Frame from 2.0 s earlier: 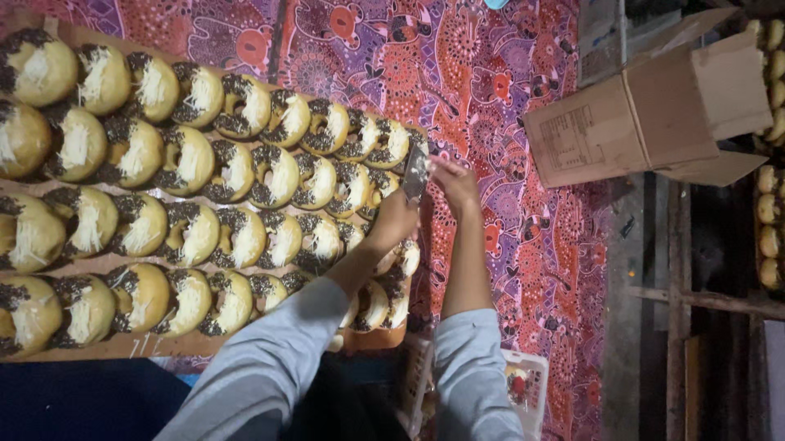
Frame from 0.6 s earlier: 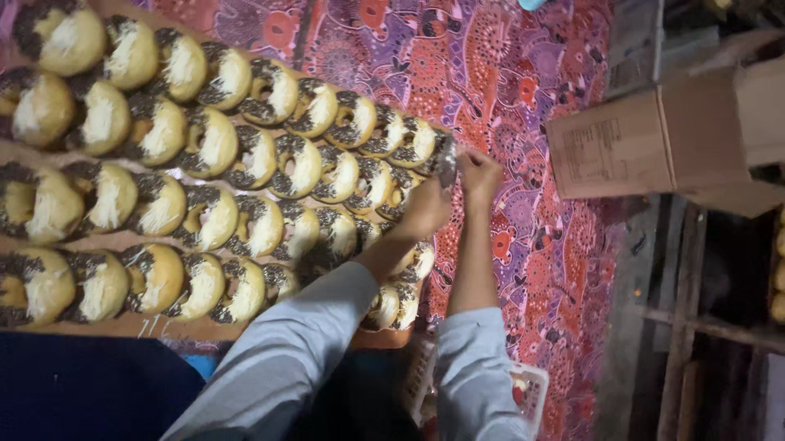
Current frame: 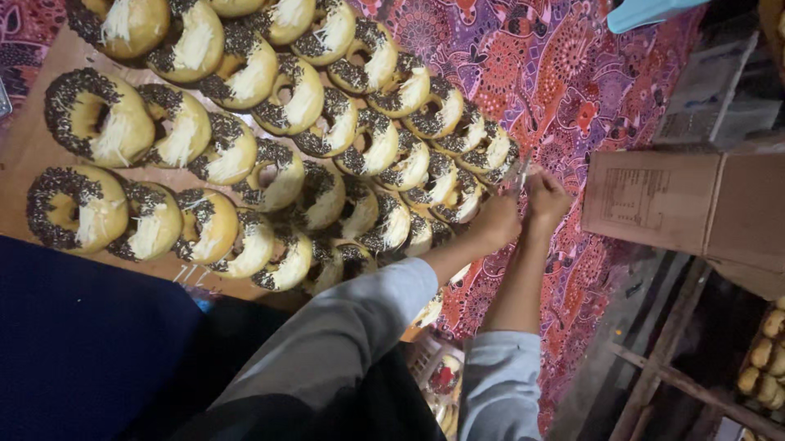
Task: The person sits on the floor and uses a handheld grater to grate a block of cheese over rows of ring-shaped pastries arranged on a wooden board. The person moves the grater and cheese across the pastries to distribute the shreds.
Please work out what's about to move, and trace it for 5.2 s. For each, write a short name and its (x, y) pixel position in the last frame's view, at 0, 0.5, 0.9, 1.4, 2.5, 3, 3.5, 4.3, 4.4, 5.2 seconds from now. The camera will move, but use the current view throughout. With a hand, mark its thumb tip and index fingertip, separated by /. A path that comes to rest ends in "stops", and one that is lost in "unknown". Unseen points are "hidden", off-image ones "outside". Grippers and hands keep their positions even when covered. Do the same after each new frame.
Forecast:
flat metal grater with cheese residue: (516, 179) (503, 163) (495, 155) (499, 164) (467, 115) (475, 130) (472, 120) (450, 115) stops
small sliver of pale cheese: (526, 175) (514, 157) hidden hidden hidden (494, 123) (486, 108) (464, 100) stops
left hand: (512, 216)/(511, 202) (498, 204)/(495, 202) (490, 192)/(486, 199) (488, 190)/(478, 198) (451, 142)/(445, 160) (470, 155)/(465, 169) (468, 153)/(462, 161) (450, 150)/(447, 158) stops
right hand: (533, 175)/(535, 168) (518, 157)/(522, 150) (510, 147)/(512, 141) (515, 150)/(515, 141) (543, 204)/(546, 203) (499, 122)/(503, 110) (493, 109)/(496, 99) (469, 101)/(471, 93) stops

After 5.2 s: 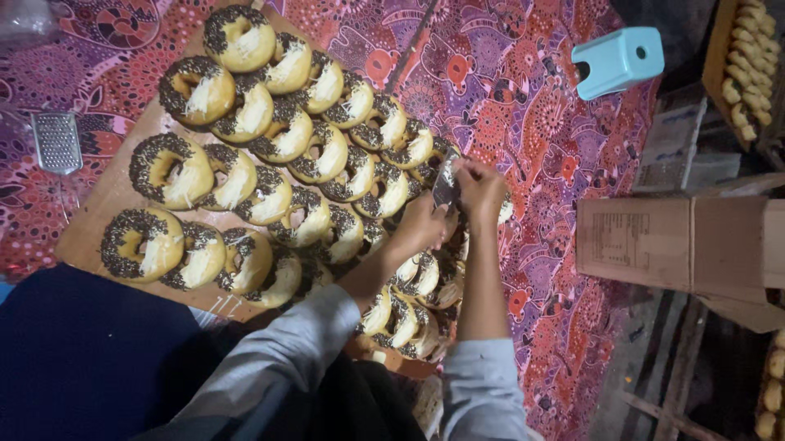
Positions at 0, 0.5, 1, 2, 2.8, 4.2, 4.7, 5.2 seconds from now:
flat metal grater with cheese residue: (445, 181) (426, 158) (415, 154) (341, 128) (401, 132) (416, 135) (333, 184) (101, 235)
small sliver of pale cheese: (455, 168) (436, 144) (427, 136) hidden hidden hidden hidden hidden
small chunk of pale cheese: (379, 356) (379, 356) (379, 356) (379, 356) (379, 356) (379, 356) (379, 356) (390, 340)
left hand: (446, 206)/(445, 211) (431, 185)/(429, 191) (419, 180)/(418, 182) (344, 163)/(351, 166) (399, 160)/(401, 169) (411, 168)/(408, 169) (311, 217)/(312, 222) (93, 276)/(104, 281)
right hand: (459, 166)/(462, 160) (441, 142)/(443, 134) (429, 135)/(430, 131) (428, 134)/(429, 131) (433, 121)/(433, 117) (443, 131)/(442, 127) (472, 319)/(474, 310) (388, 341)/(402, 337)

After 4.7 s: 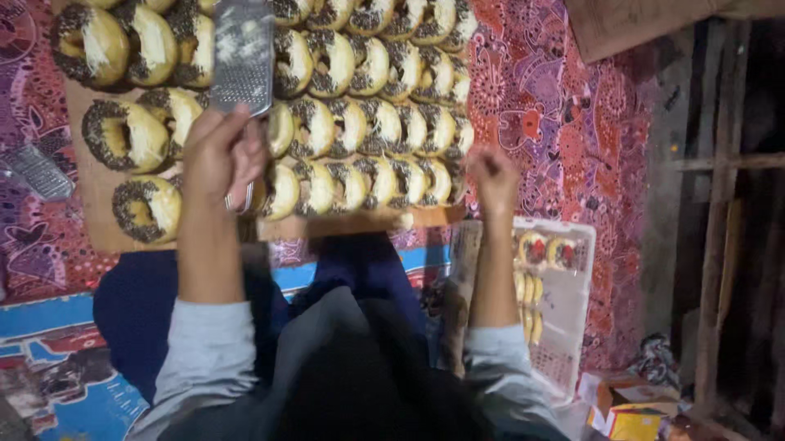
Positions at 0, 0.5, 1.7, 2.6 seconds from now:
flat metal grater with cheese residue: (243, 61) (57, 202) outside outside
small chunk of pale cheese: (404, 220) (403, 214) outside outside
left hand: (241, 109)/(247, 115) (78, 241)/(94, 243) (314, 33)/(321, 40) (334, 1)/(335, 14)
right hand: (469, 160)/(468, 151) (403, 218)/(414, 210) outside outside

